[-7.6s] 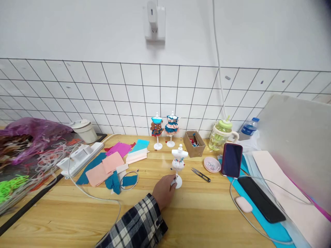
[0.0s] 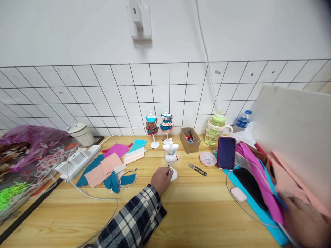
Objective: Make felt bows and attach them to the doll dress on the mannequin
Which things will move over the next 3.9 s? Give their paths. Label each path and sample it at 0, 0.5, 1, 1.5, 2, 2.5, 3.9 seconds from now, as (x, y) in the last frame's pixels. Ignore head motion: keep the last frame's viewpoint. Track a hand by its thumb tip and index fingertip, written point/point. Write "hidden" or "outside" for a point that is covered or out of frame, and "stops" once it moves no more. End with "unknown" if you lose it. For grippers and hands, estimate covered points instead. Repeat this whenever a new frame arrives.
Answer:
white mini mannequin with pins: (170, 158) (172, 147) stops
small magenta felt piece: (116, 150) (116, 150) (116, 150) (117, 149) (91, 139) (174, 196) (169, 197)
left hand: (172, 172)/(171, 175) (173, 162)/(172, 166) (174, 162)/(174, 160) (125, 153)/(123, 151) (95, 143)/(94, 140) (168, 197)/(175, 194) (152, 191)/(152, 194)

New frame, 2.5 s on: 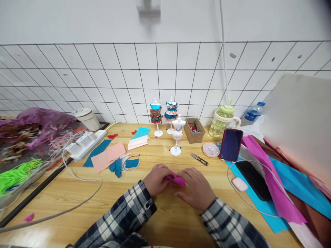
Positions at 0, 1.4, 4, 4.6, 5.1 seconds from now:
small magenta felt piece: (176, 180) (172, 180) (178, 174) (177, 173) (172, 180)
left hand: (169, 181)/(176, 179) (155, 174)/(154, 177) (179, 195)/(181, 175) (171, 177)/(168, 176) (167, 172)/(169, 170)
right hand: (179, 192)/(178, 178) (190, 173)/(187, 178) (198, 172)/(197, 170) (196, 157)/(196, 156) (201, 163)/(199, 159)

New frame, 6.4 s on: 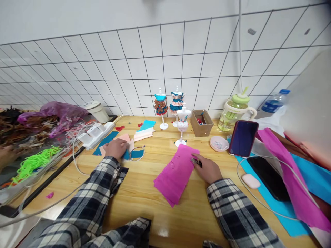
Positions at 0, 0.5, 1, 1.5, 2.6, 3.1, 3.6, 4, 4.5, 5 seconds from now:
black thread snips: (197, 162) (201, 158) (199, 157) (199, 156) (201, 150) (199, 150) (199, 149) (199, 149) (207, 155) (201, 186)
small pale pink felt rectangle: (131, 145) (142, 142) (188, 167) (185, 170) (188, 163) (189, 163) (191, 164) stops
left hand: (126, 142)/(124, 142) (142, 143)/(141, 134) (192, 165)/(186, 140) (191, 166)/(181, 147) (185, 188)/(188, 176) (186, 188)/(190, 174) (185, 187)/(188, 170) (185, 189)/(193, 179) (186, 191)/(193, 179) (186, 192)/(193, 179)
right hand: (194, 162)/(192, 154) (193, 159)/(190, 155) (194, 160)/(193, 160) (192, 157)/(190, 158) (196, 151)/(195, 151) (196, 151)/(196, 151) (196, 152)/(196, 150) (196, 151)/(197, 150) (206, 152)/(204, 157) (200, 177)/(204, 190)

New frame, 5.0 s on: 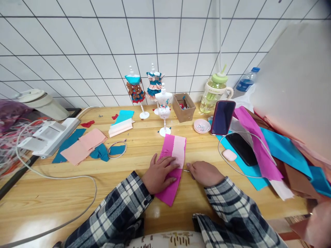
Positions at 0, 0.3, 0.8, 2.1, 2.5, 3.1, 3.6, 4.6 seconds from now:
small magenta felt piece: (171, 170) (171, 170) (171, 170) (155, 172) (164, 171) (165, 176) (157, 163) (154, 157)
black thread snips: (188, 170) (187, 167) (194, 157) (180, 152) (185, 146) (184, 148) (172, 160) (171, 160)
small pale pink felt rectangle: (178, 151) (178, 151) (178, 152) (133, 135) stops
left hand: (175, 180)/(180, 166) (175, 180)/(180, 165) (173, 182)/(179, 160) (160, 160)/(153, 151) (154, 170)/(171, 161) (167, 168)/(170, 163) (159, 160)/(160, 155) (161, 159)/(160, 157)
right hand: (186, 163)/(191, 173) (184, 165)/(189, 173) (188, 155)/(192, 160) (176, 146)/(174, 153) (172, 150)/(174, 148) (172, 153)/(175, 152) (173, 153)/(175, 162) (174, 155)/(176, 164)

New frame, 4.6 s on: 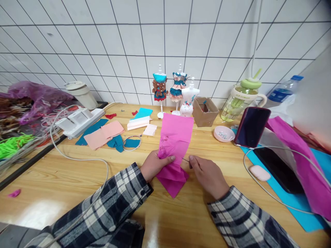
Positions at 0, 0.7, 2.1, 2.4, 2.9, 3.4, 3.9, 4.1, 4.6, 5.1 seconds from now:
small magenta felt piece: (174, 152) (176, 152) (179, 153) (179, 153) (180, 153) (180, 155) (178, 161) stops
right hand: (192, 157)/(192, 168) (189, 159)/(189, 168) (188, 160)/(189, 170) (188, 161)/(190, 171) (188, 161)/(189, 171) (186, 161)/(186, 170) (186, 161)/(186, 170) (186, 161)/(186, 170) (186, 161)/(187, 170) (187, 161)/(185, 168)

